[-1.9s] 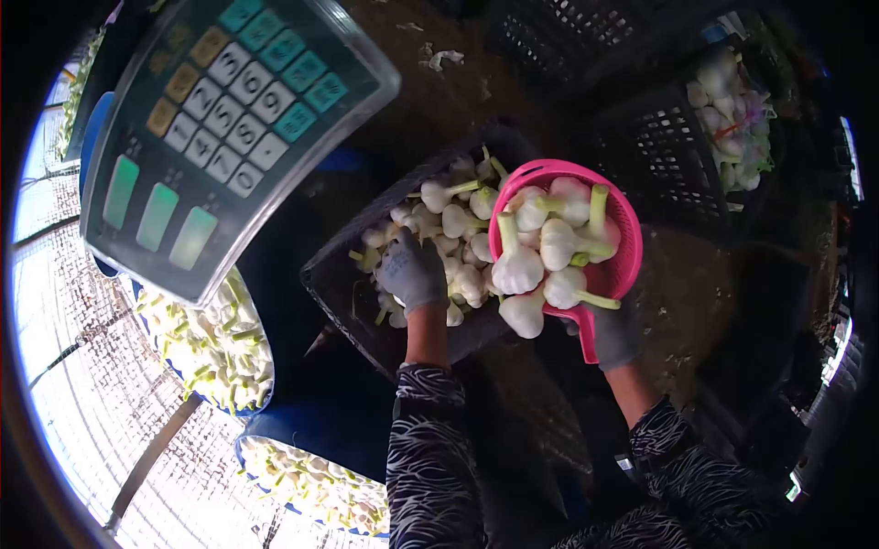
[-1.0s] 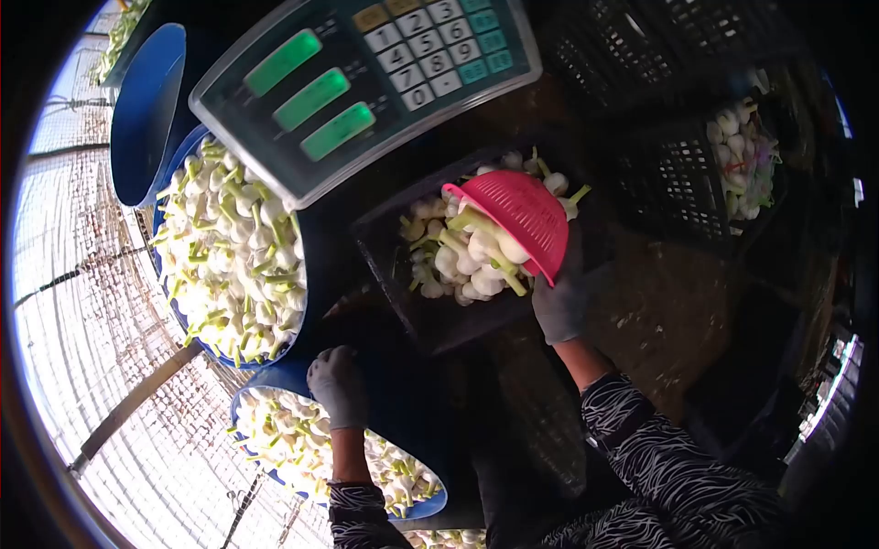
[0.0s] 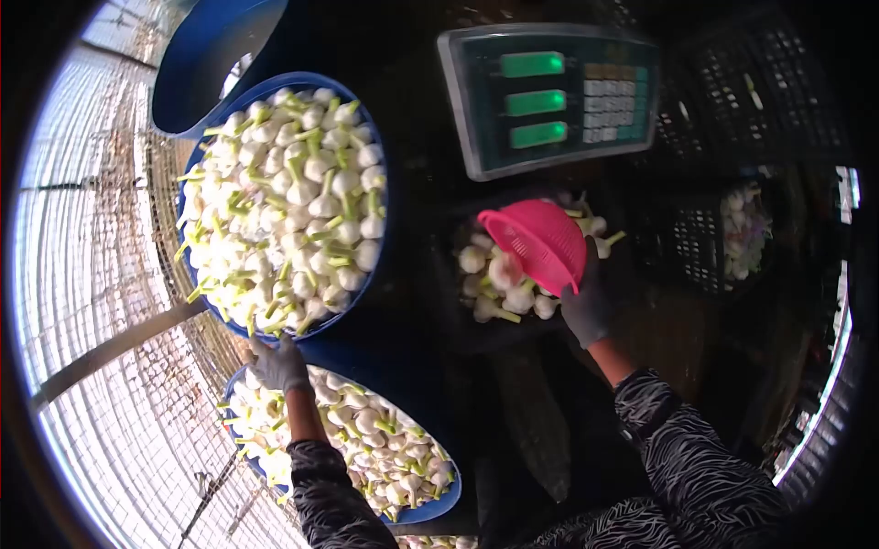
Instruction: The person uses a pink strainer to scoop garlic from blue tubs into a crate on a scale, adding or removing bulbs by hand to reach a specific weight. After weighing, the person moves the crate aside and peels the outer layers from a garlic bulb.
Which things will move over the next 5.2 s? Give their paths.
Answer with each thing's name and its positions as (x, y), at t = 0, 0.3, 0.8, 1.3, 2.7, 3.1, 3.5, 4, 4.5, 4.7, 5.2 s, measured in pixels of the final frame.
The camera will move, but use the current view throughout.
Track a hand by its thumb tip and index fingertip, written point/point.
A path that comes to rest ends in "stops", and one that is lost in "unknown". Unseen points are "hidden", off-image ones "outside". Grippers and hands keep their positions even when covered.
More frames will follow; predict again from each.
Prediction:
pink plastic strainer: (537, 244) (409, 251) (301, 207) (334, 205) (377, 257) (609, 250) (641, 229) (371, 250) (322, 199) (324, 202) (307, 217)
right hand: (569, 280)/(590, 241) (457, 275)/(469, 218) (324, 224)/(324, 185) (355, 225)/(357, 218) (427, 282)/(429, 258) (624, 293)/(641, 262) (653, 266)/(682, 237) (415, 269)/(419, 213) (344, 204)/(346, 167) (342, 223)/(342, 218) (319, 238)/(319, 233)

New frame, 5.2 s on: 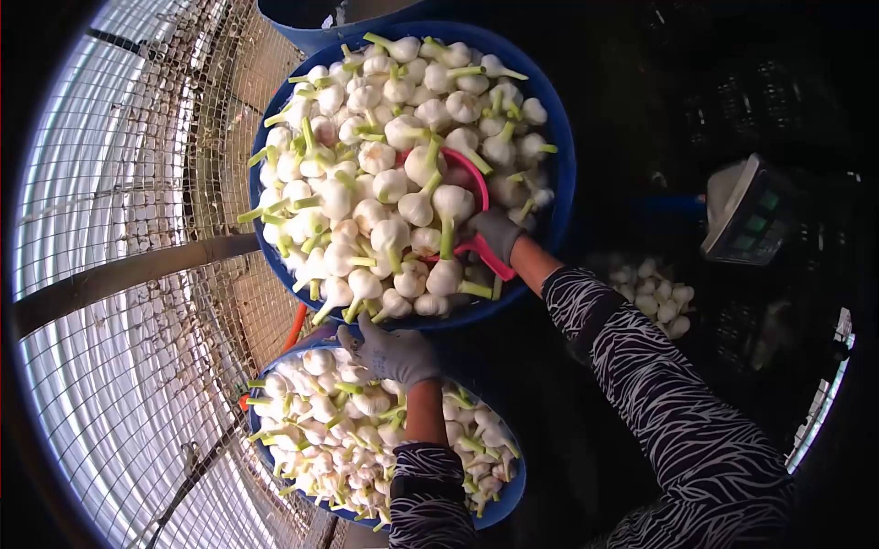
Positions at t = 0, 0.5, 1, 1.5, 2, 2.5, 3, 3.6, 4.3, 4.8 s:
pink plastic strainer: (450, 195) (470, 214) (615, 320) (660, 280) (679, 281) (701, 271) (710, 288) (708, 307) (652, 307) (484, 197)
garlic bulb with loose skin: hidden hidden hidden hidden hidden hidden hidden hidden (666, 381) (603, 441)
left hand: (390, 331)/(362, 311) (392, 320)/(365, 311) (381, 331)/(349, 311) (623, 304)/(608, 279) (688, 323)/(675, 295) (646, 314)/(645, 288) (648, 278)/(645, 266) (653, 317)/(658, 297) (666, 397)/(658, 362) (590, 468)/(600, 419)
right hand: (462, 224)/(456, 217) (537, 269)/(528, 254) (665, 360)/(659, 334) (697, 319)/(720, 288) (718, 316)/(733, 288) (731, 308)/(750, 282) (737, 316)/(754, 295) (729, 341)/(744, 321) (688, 351)/(689, 333) (612, 325)/(610, 297)

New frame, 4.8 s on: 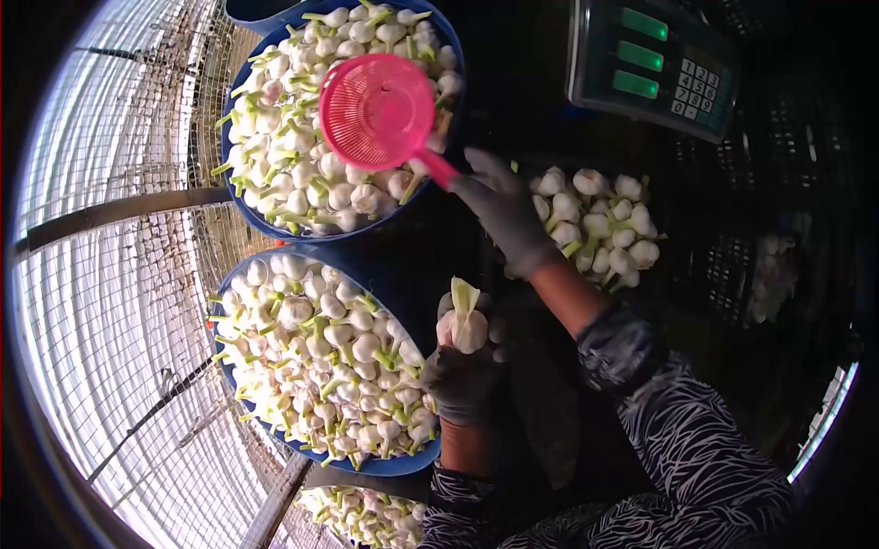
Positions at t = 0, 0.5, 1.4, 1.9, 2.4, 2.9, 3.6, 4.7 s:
garlic bulb with loose skin: (463, 327) (502, 329) (780, 451) (790, 388) (717, 414) (768, 372) (812, 429) (791, 383)
left hand: (441, 357)/(460, 299) (463, 342)/(500, 292) unknown
right hand: (459, 185)/(466, 164) (535, 332)/(536, 330) unknown

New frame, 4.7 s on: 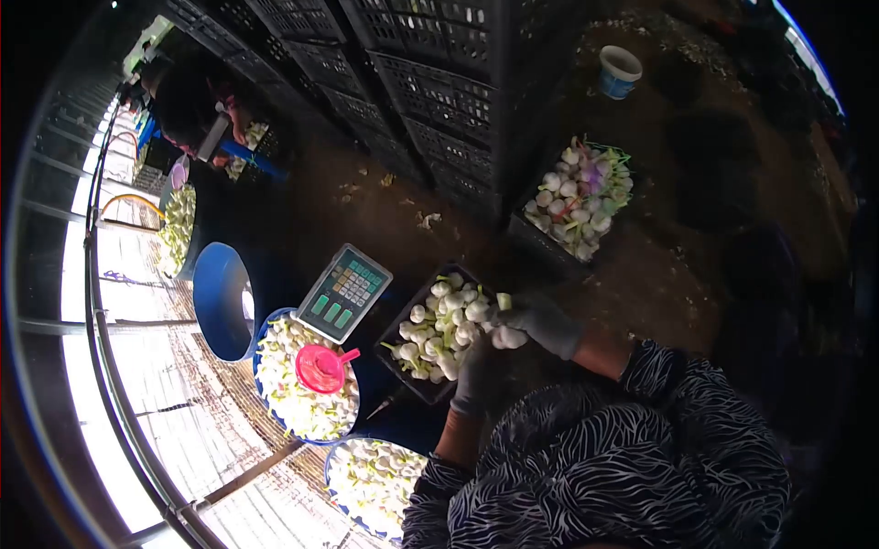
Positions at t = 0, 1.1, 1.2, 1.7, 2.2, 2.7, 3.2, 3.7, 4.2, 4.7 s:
garlic bulb with loose skin: (508, 334) (497, 313) (492, 312) hidden hidden hidden hidden hidden hidden hidden
left hand: (495, 344)/(503, 336) (479, 326)/(485, 313) (480, 327)/(486, 313) (469, 349)/(467, 332) (483, 324)/(465, 309) (433, 382)/(413, 381) (377, 429)/(382, 438) stops
right hand: (498, 320)/(493, 322) (501, 314)/(496, 307) (503, 317)/(497, 310) (490, 322)/(490, 319) (480, 317)/(475, 309) (467, 310)/(458, 302) (446, 371)/(434, 357) (417, 390)/(405, 385) (459, 427)/(459, 421) (413, 402)/(410, 394)

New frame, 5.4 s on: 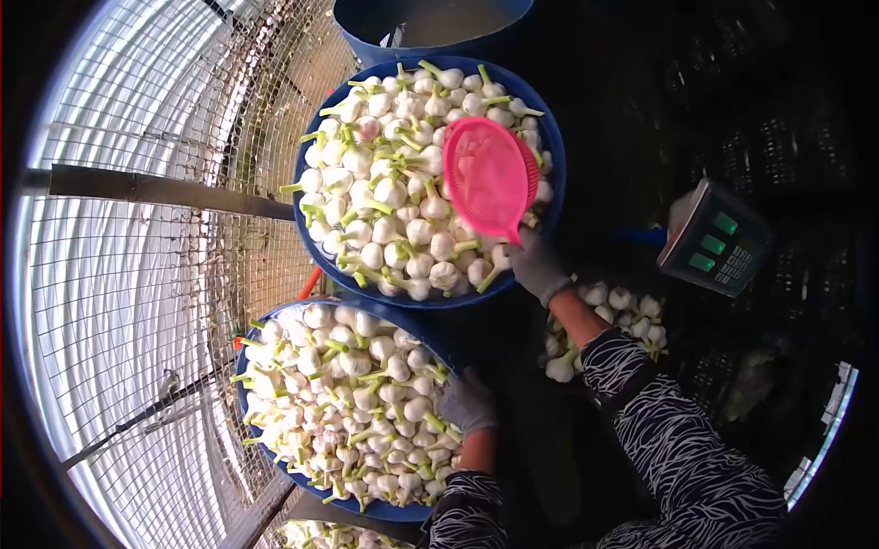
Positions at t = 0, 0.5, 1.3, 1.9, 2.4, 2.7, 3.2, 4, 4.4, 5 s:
pink plastic strainer: (489, 176) (440, 183) (465, 211) (648, 357) (682, 358) (702, 373) (668, 384) (620, 214) stops
right hand: (509, 244)/(512, 234) (453, 234)/(455, 236) (487, 279)/(472, 283) (631, 415)/(630, 411) (655, 402)/(663, 395) (663, 414)/(670, 408) (631, 438)/(635, 428) (612, 375)/(610, 378) (609, 349)/(623, 332) (602, 309)/(616, 292)

